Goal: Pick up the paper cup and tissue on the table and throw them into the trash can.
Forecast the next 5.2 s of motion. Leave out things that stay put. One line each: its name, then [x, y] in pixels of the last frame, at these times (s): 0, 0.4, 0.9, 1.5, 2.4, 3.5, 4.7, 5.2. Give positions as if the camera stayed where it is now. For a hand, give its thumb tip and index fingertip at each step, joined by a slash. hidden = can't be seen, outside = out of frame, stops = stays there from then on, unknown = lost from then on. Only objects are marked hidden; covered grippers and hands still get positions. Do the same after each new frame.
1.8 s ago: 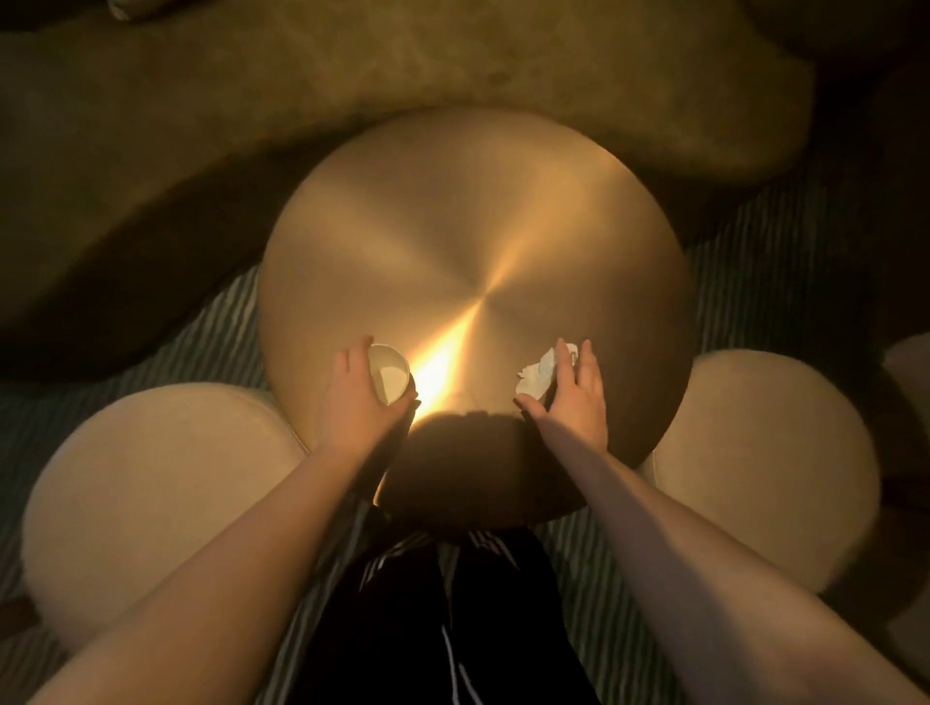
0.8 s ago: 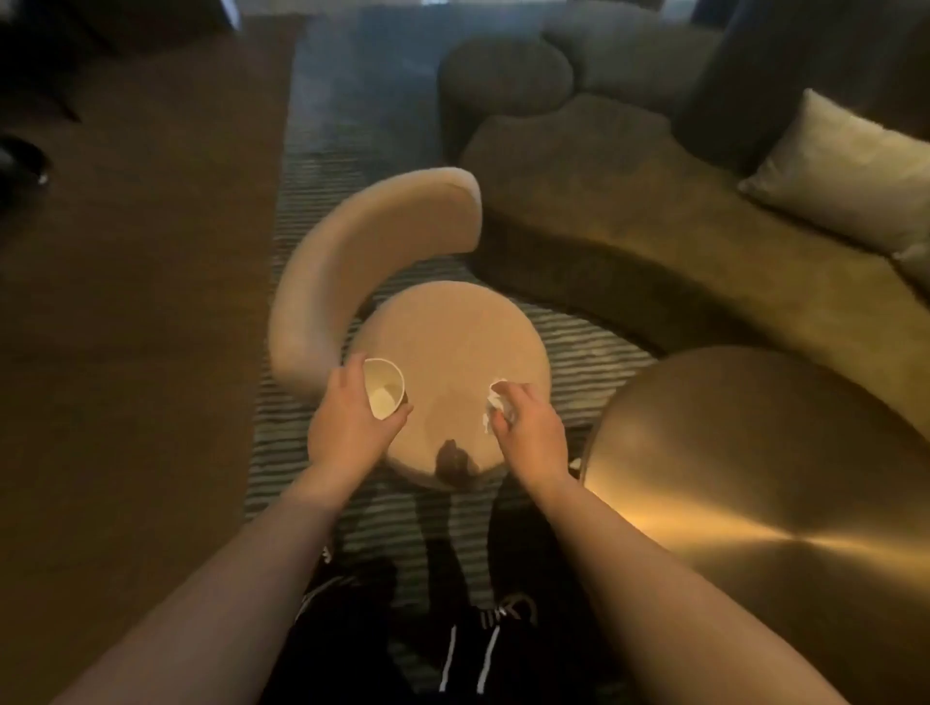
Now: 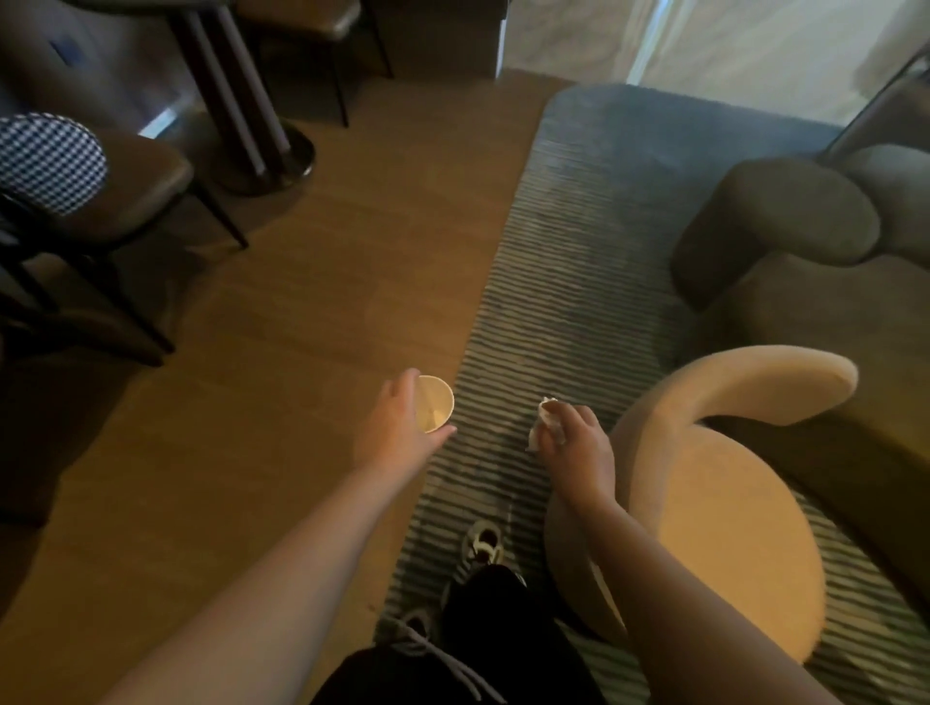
small paper cup: [432, 404] [477, 292] [546, 185] [592, 83] [706, 31] outside outside outside
loosely crumpled white tissue: [546, 422] [573, 267] [634, 127] [669, 18] outside outside outside outside
left hand: [456, 425]/[418, 372] [506, 264]/[481, 223] [583, 118]/[568, 86] [625, 3]/outside outside outside outside outside
right hand: [543, 426]/[543, 401] [571, 265]/[573, 255] [632, 123]/[634, 119] [668, 15]/[672, 13] outside outside outside outside

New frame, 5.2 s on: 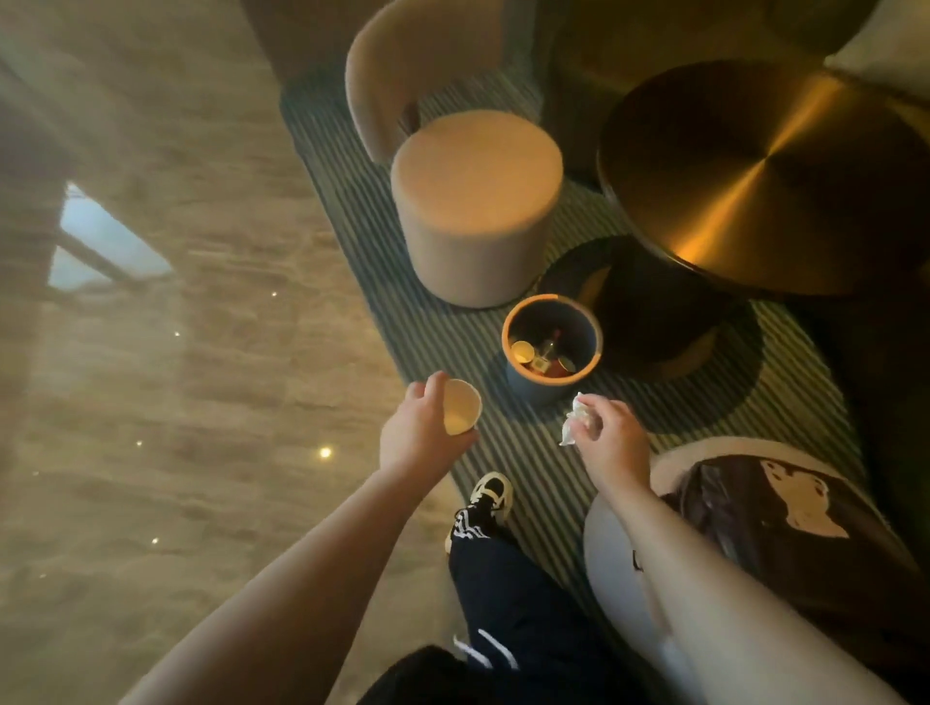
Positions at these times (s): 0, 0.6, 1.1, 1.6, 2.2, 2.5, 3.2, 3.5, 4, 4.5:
small paper cup: [459, 407] [522, 341] [522, 341] [522, 341] [522, 341] hidden hidden hidden hidden hidden
loosely crumpled white tissue: [577, 419] [586, 320] [568, 299] hidden hidden hidden hidden hidden hidden hidden
left hand: [479, 428]/[446, 374] [541, 305]/[534, 266] [534, 293]/[536, 264] [566, 248]/[581, 221] [645, 466]/[711, 449] outside outside outside unknown
right hand: [574, 419]/[576, 399] [584, 316]/[594, 308] [567, 304]/[595, 299] [604, 332]/[638, 339] [632, 593]/[672, 648] outside outside unknown

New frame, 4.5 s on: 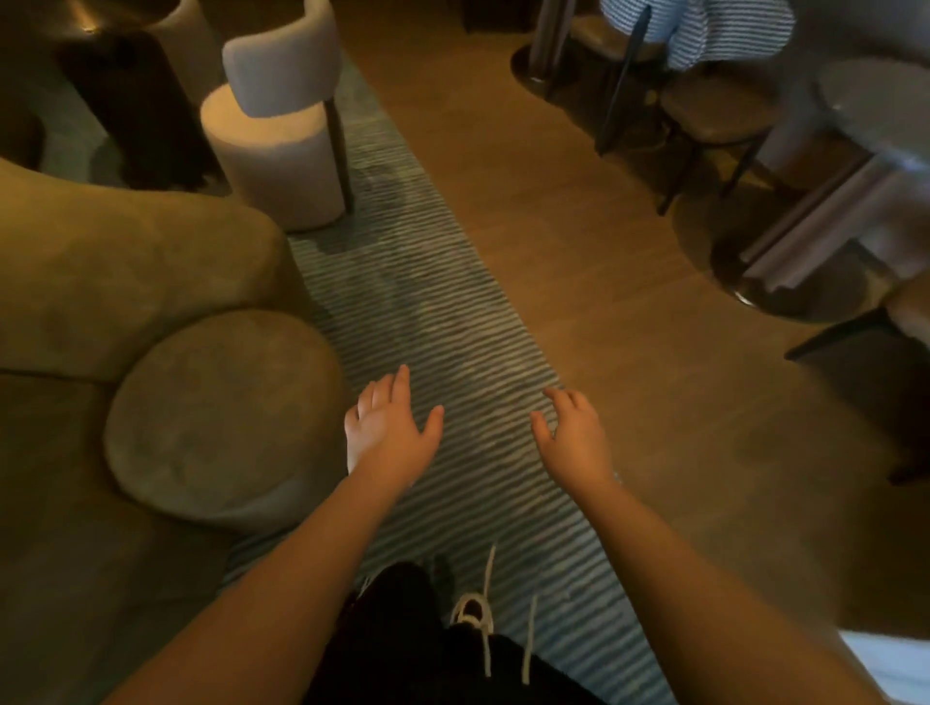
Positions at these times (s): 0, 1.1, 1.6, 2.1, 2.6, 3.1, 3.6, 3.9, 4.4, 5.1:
left hand: [436, 402]/[400, 361] [400, 29]/[379, 21] outside outside outside outside outside outside outside outside
right hand: [535, 413]/[544, 393] [445, 46]/[449, 48] outside outside outside outside outside outside outside outside

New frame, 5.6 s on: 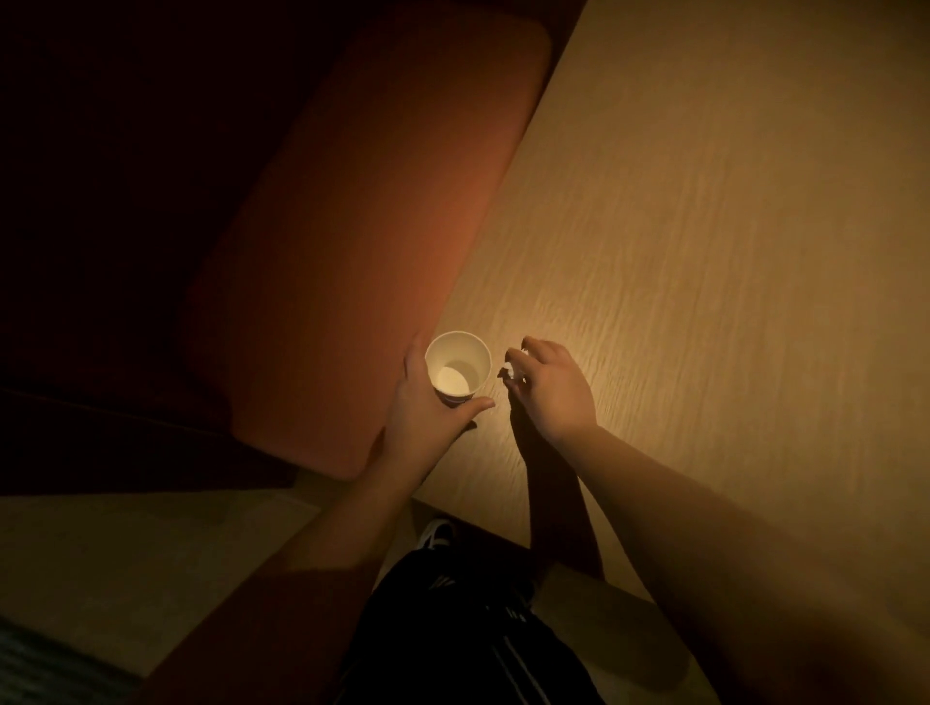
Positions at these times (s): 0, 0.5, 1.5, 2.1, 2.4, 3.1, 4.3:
red paper cup: [458, 366] [500, 341] outside hidden hidden hidden hidden
small white tissue wad: [510, 372] [567, 367] outside hidden hidden hidden hidden
left hand: [498, 401]/[426, 328] [532, 376]/[486, 316] outside unknown
right hand: [511, 377]/[511, 351] [568, 371]/[565, 361] outside unknown

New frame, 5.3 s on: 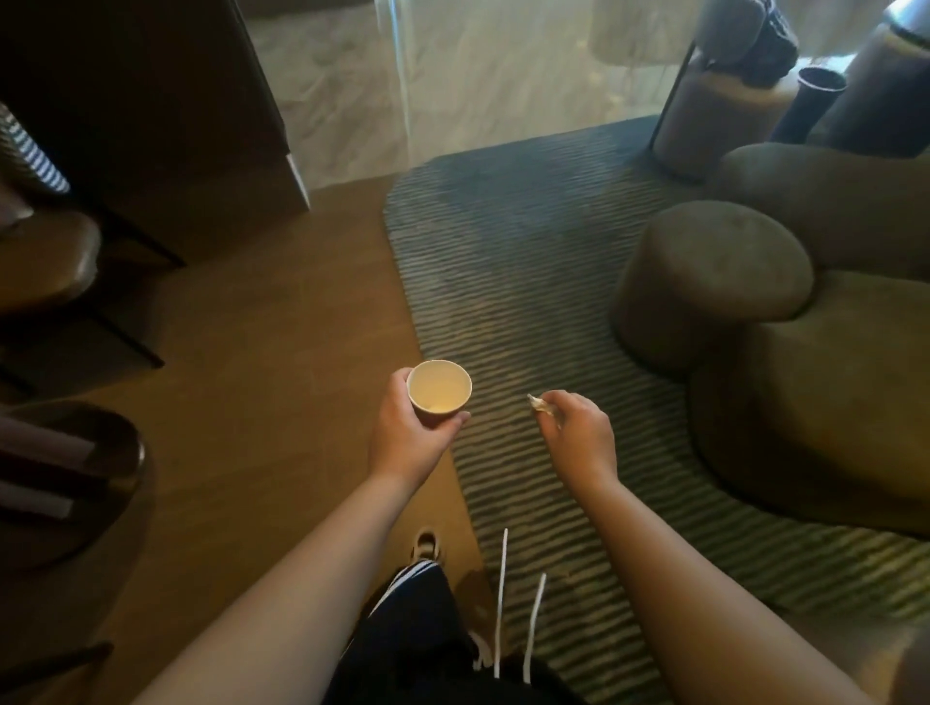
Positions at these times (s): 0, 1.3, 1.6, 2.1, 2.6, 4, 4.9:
red paper cup: [439, 390] outside outside outside outside outside [855, 13]
small white tissue wad: [541, 404] [583, 20] outside outside outside outside [844, 19]
left hand: [469, 414]/[425, 372] [556, 5]/outside outside outside outside outside [843, 13]/[865, 13]
right hand: [538, 410]/[537, 400] [581, 18]/[582, 25] outside/[590, 0] outside outside outside [847, 16]/[846, 23]

